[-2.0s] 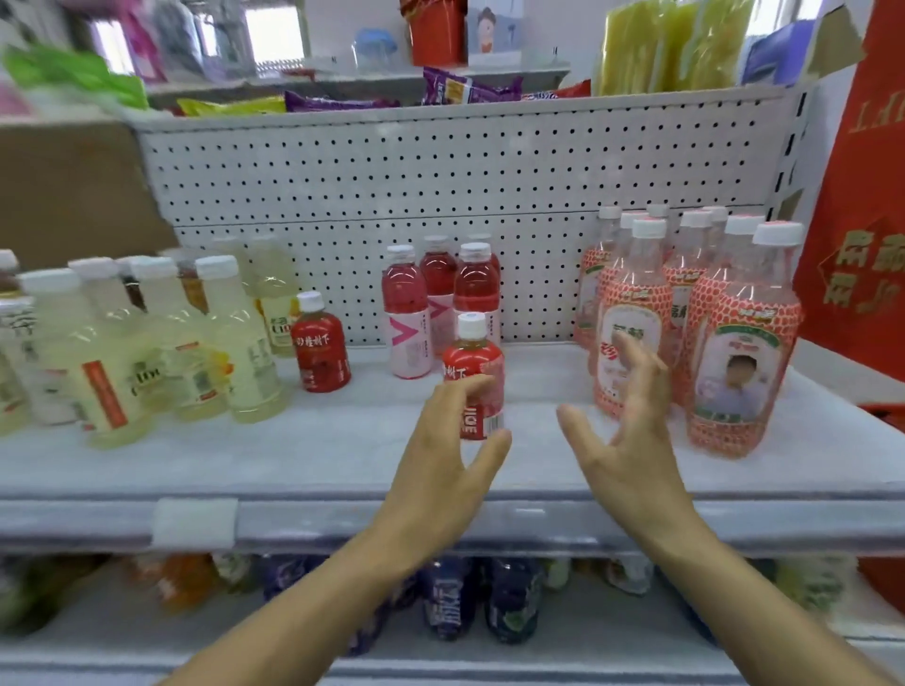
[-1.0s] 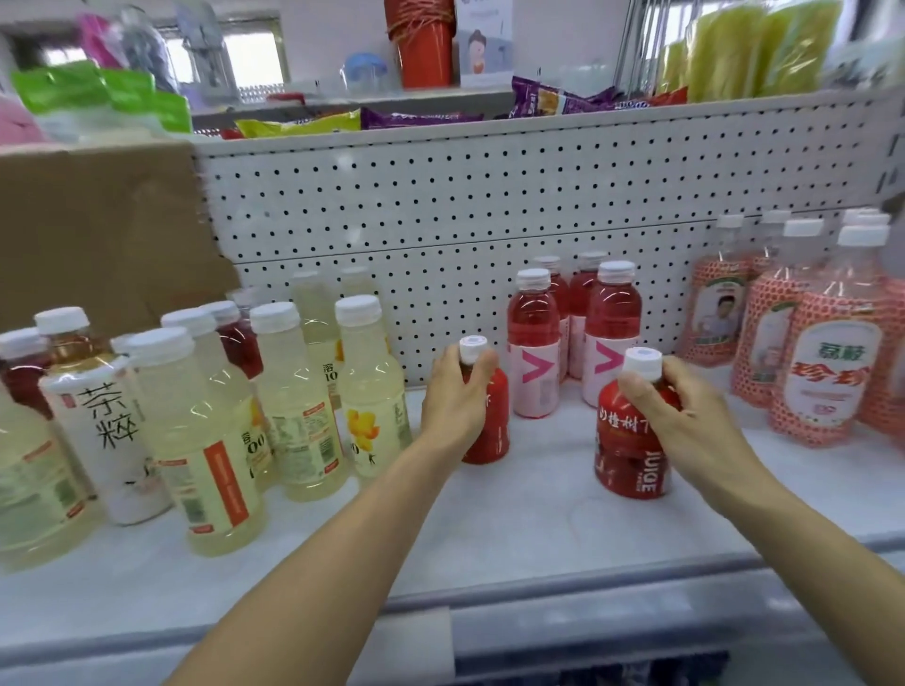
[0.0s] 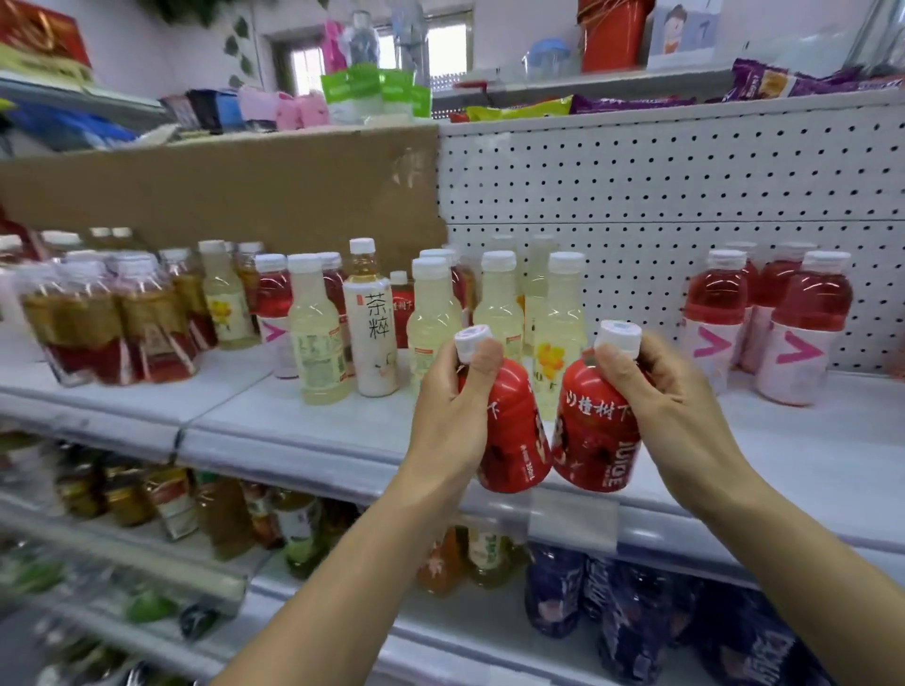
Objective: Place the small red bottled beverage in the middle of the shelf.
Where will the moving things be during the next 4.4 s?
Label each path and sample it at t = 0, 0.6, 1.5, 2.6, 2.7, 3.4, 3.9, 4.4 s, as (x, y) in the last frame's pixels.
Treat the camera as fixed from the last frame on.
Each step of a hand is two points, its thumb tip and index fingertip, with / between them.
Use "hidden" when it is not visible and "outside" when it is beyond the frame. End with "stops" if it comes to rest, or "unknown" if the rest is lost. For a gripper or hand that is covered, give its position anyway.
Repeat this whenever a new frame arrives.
small red juice bottle: (600, 413) (319, 372) (341, 373) stops
small red juice bottle: (502, 414) (254, 370) (268, 375) stops
pink V-label drink bottle: (276, 318) (276, 318) (276, 318) (241, 319) (225, 322) (153, 332) (111, 328) (171, 394)
pink V-label drink bottle: (334, 290) (334, 290) (334, 290) (316, 312) (296, 319) (239, 329) (174, 325) (230, 395)
left hand: (496, 332)/(504, 338) (235, 307)/(257, 306) (276, 298)/(270, 265) (244, 263)/(248, 257) (229, 265)/(234, 257) (147, 275)/(168, 273) (101, 258)/(124, 267) (165, 301)/(197, 311)
right hand: (608, 350)/(583, 351) (315, 320)/(322, 316) (318, 302)/(335, 276) (293, 276)/(299, 271) (274, 277)/(279, 270) (196, 277)/(233, 280) (136, 271)/(161, 262) (189, 319)/(219, 307)

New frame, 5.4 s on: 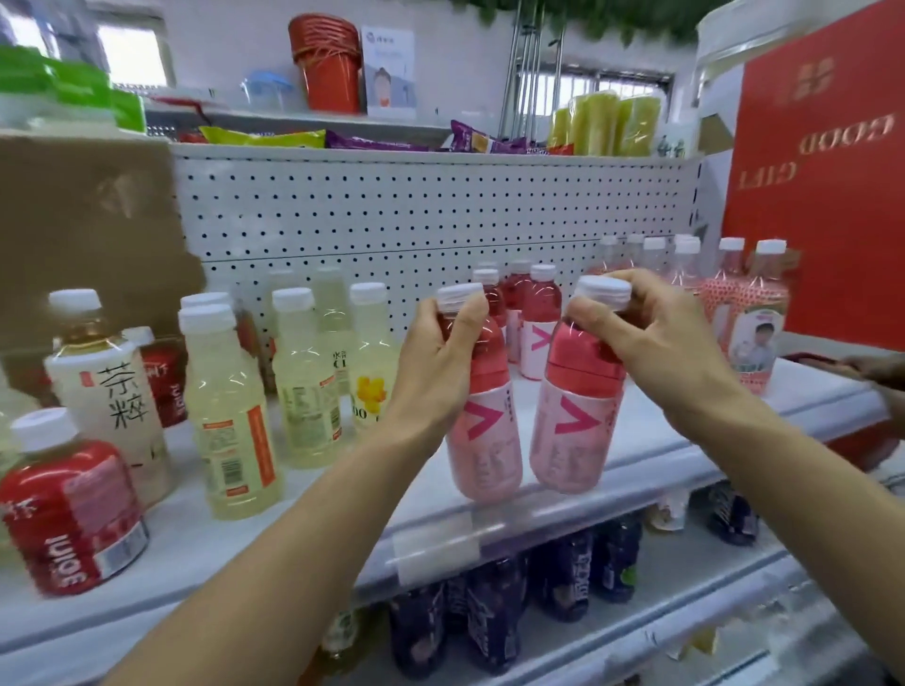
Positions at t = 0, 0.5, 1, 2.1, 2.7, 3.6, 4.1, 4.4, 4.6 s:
pink V-label drink bottle: (478, 396) (501, 352) (498, 339) stops
pink V-label drink bottle: (580, 388) (568, 353) (564, 338) stops
pale yellow lemon drink bottle: (373, 356) (373, 356) (373, 356) (373, 356) (370, 364) (345, 293) stops
pale yellow lemon drink bottle: (305, 379) (305, 379) (305, 379) (305, 379) (300, 372) (274, 288) stops
pale yellow lemon drink bottle: (231, 414) (231, 414) (231, 414) (231, 414) (231, 414) (229, 410) (331, 376) (339, 366) (340, 358)
pale yellow lemon drink bottle: (233, 332) (233, 332) (233, 332) (233, 332) hidden hidden (276, 380) stops
pink V-label drink bottle: (223, 324) (223, 324) (223, 324) (223, 324) (223, 324) (223, 324) (223, 324) (223, 324) (226, 371)
left hand: (485, 289)/(479, 314) (523, 300)/(502, 294) (525, 321)/(487, 287) (389, 325)/(364, 261) (302, 331)/(313, 301) (233, 290)/(245, 289) (283, 305)/(290, 288) (240, 261)/(252, 258) (226, 308)/(228, 286)
right hand: (568, 301)/(578, 292) (547, 301)/(561, 290) (540, 313)/(564, 288) (442, 349)/(440, 280) (343, 351)/(362, 306) (182, 369)/(196, 334) (306, 340)/(317, 313) (316, 334)/(336, 300) (313, 326)/(345, 270)

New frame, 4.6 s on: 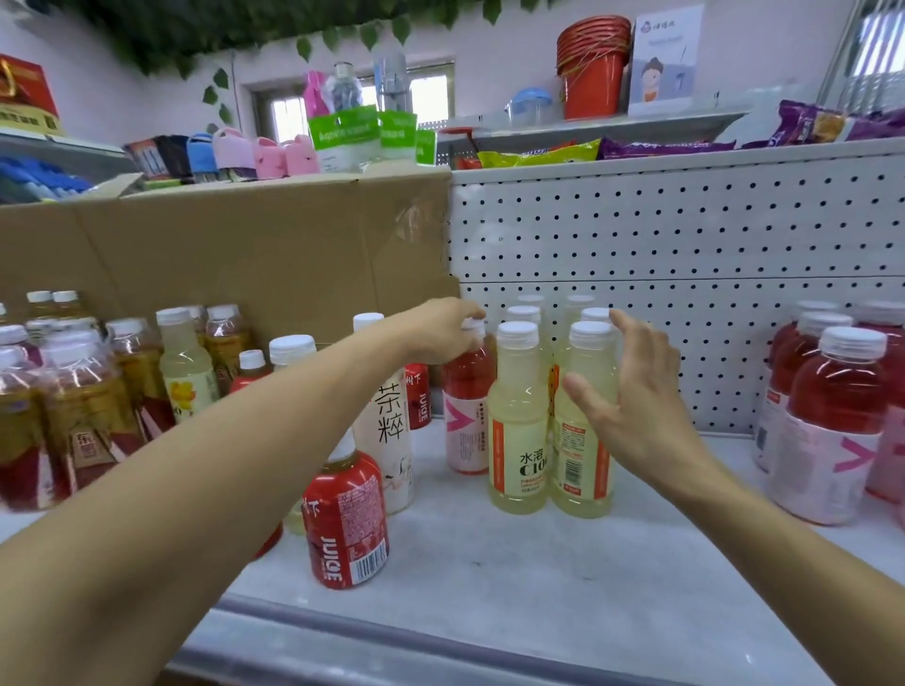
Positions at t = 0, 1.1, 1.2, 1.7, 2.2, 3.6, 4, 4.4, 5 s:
pink V-label drink bottle: (468, 399) (730, 492) (794, 489) (870, 472) hidden hidden hidden hidden hidden
pale yellow lemon drink bottle: (293, 356) (293, 356) (293, 356) (293, 356) (293, 356) (302, 414) (370, 394) (479, 453) hidden
white-label tea bottle: (383, 424) (383, 424) (383, 424) (383, 424) (383, 424) (397, 399) (434, 436) (542, 471) (431, 506)
left hand: (479, 338)/(483, 313) (589, 388)/(541, 317) (570, 421)/(516, 338) (570, 468)/(509, 380) (421, 479)/(409, 395) (303, 346)/(305, 311) (381, 355)/(383, 321) (502, 383)/(504, 334) (378, 478)/(389, 394)
right hand: (567, 375)/(613, 310) (678, 482)/(722, 409) (731, 478)/(792, 393) (818, 443)/outside (464, 460)/(481, 388) (363, 339)/(382, 337) (406, 343)/(415, 341) (522, 363)/(526, 359) (374, 387)/(380, 372)

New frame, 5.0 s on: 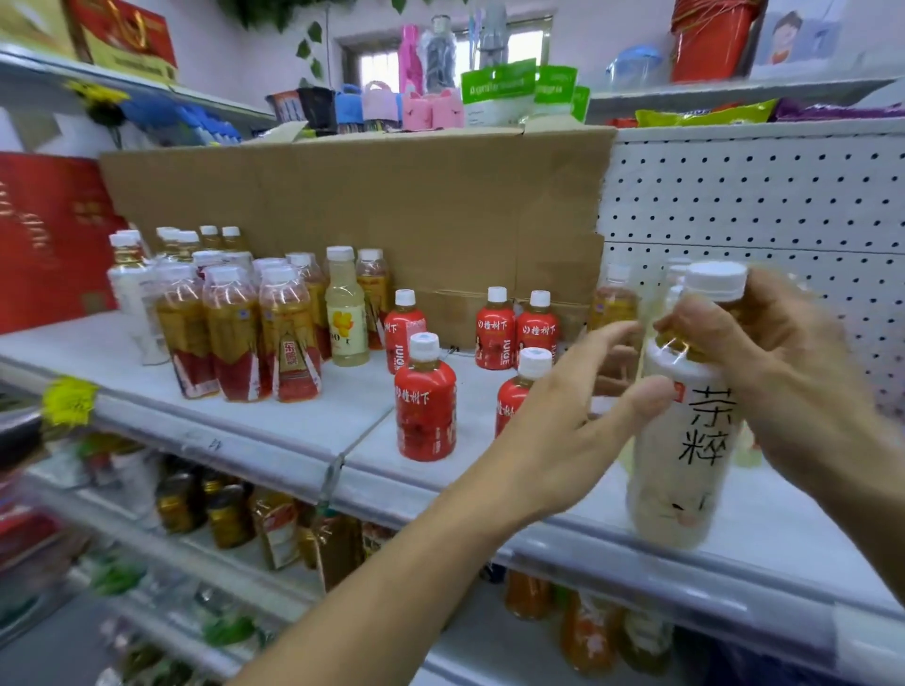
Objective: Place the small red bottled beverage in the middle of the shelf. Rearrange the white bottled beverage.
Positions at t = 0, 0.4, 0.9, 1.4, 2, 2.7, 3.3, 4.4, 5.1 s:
white-label tea bottle: (689, 410) (400, 416) (42, 395) (27, 291) (98, 288) (104, 280) (91, 270) stops
white-label tea bottle: (139, 300) (139, 300) (139, 300) (139, 300) (160, 300) (148, 290) (130, 285) (151, 288) (148, 281)
small red juice bottle: hidden hidden hidden hidden hidden hidden (153, 288) (75, 302) (140, 329)
left hand: (667, 376)/(646, 316) (454, 461)/(422, 380) (90, 415)/(87, 370) (62, 304)/(29, 278) (120, 295)/(111, 275) (129, 293)/(125, 264) (154, 261)/(170, 250) (85, 272)/(98, 264) (161, 268)/(182, 264)
right hand: (693, 297)/(671, 290) (378, 296)/(379, 298) (48, 300)/(54, 313) (81, 333)/(150, 291) (127, 333)/(220, 292) (117, 316)/(201, 277) (118, 272)/(160, 230) (125, 295)/(191, 264) (124, 325)/(153, 299)

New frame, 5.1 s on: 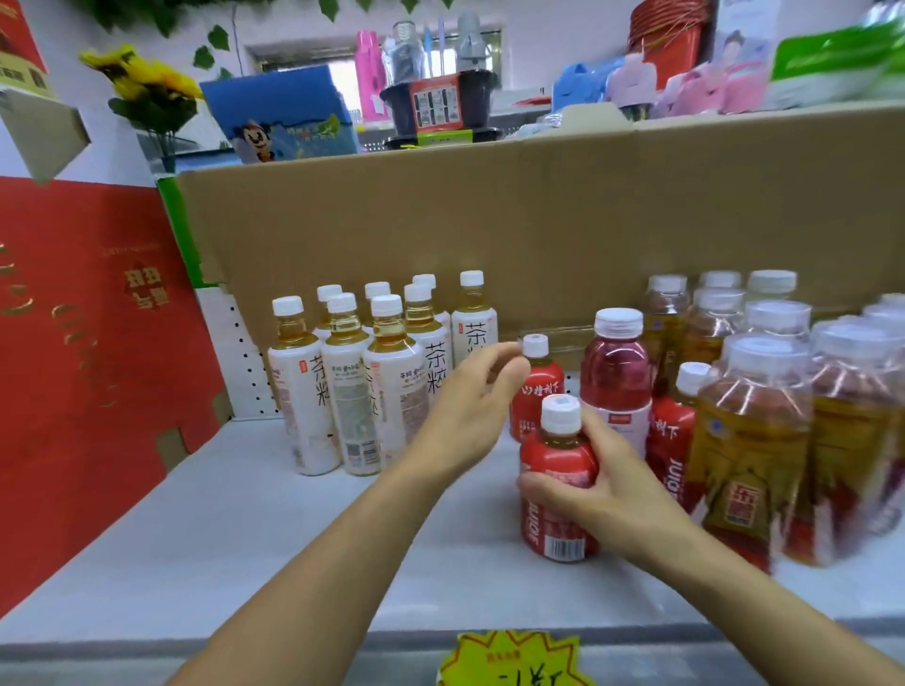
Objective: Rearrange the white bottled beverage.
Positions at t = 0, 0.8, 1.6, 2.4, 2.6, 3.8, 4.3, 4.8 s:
small red juice bottle: (560, 482) (579, 483) (775, 569) outside outside outside stops
small red juice bottle: (537, 385) (485, 470) (601, 566) outside outside outside stops
left hand: (527, 358)/(532, 342) (494, 406)/(492, 394) (612, 454)/(611, 469) outside outside outside/(836, 303) outside outside
right hand: (516, 484)/(533, 419) (548, 508)/(573, 421) (750, 596)/(769, 482) outside outside outside outside outside

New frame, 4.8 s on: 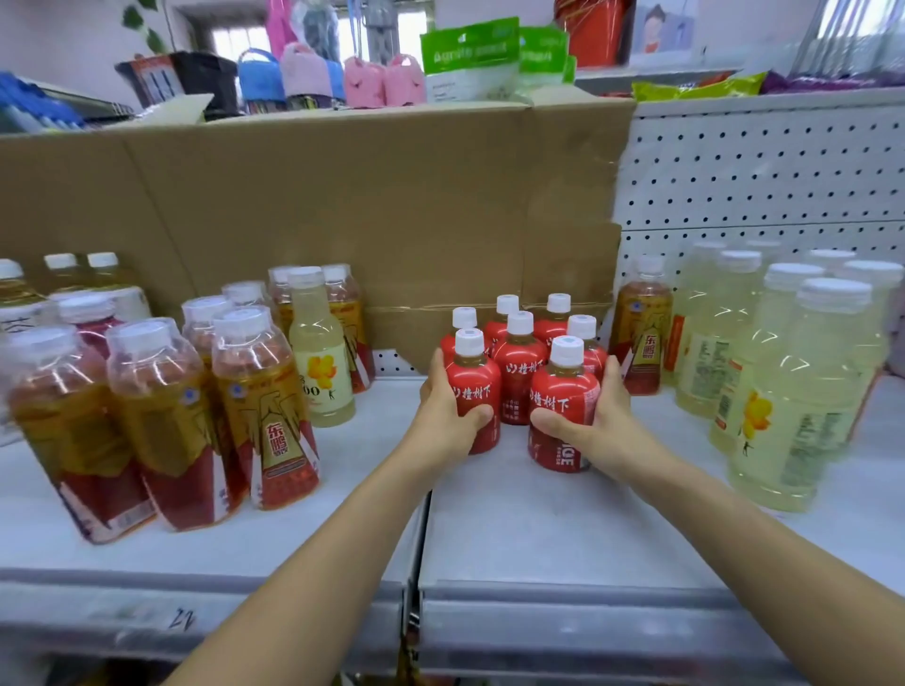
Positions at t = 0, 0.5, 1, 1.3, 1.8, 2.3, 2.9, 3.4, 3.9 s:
pale yellow lemon drink bottle: (320, 348) (320, 348) (385, 339) (436, 342) (426, 356) (479, 427) (427, 474) outside outside
amber energy drink bottle: (642, 327) (642, 327) (642, 327) (642, 327) (634, 331) (642, 373) (585, 454) (343, 447) (324, 408)
left hand: (493, 407)/(447, 341) (371, 289)/(302, 256) (364, 276)/(346, 288) (414, 288)/(404, 290) (433, 314)/(431, 327) (470, 331)/(461, 339) (493, 451)/(442, 393) (149, 494)/(143, 421) outside
right hand: (523, 410)/(600, 342) (531, 356)/(580, 310) (560, 328)/(580, 306) (597, 295)/(633, 273) (617, 283)/(657, 281) (620, 310)/(661, 302) (547, 444)/(582, 384) (292, 424)/(348, 375) (273, 393)/(345, 349)

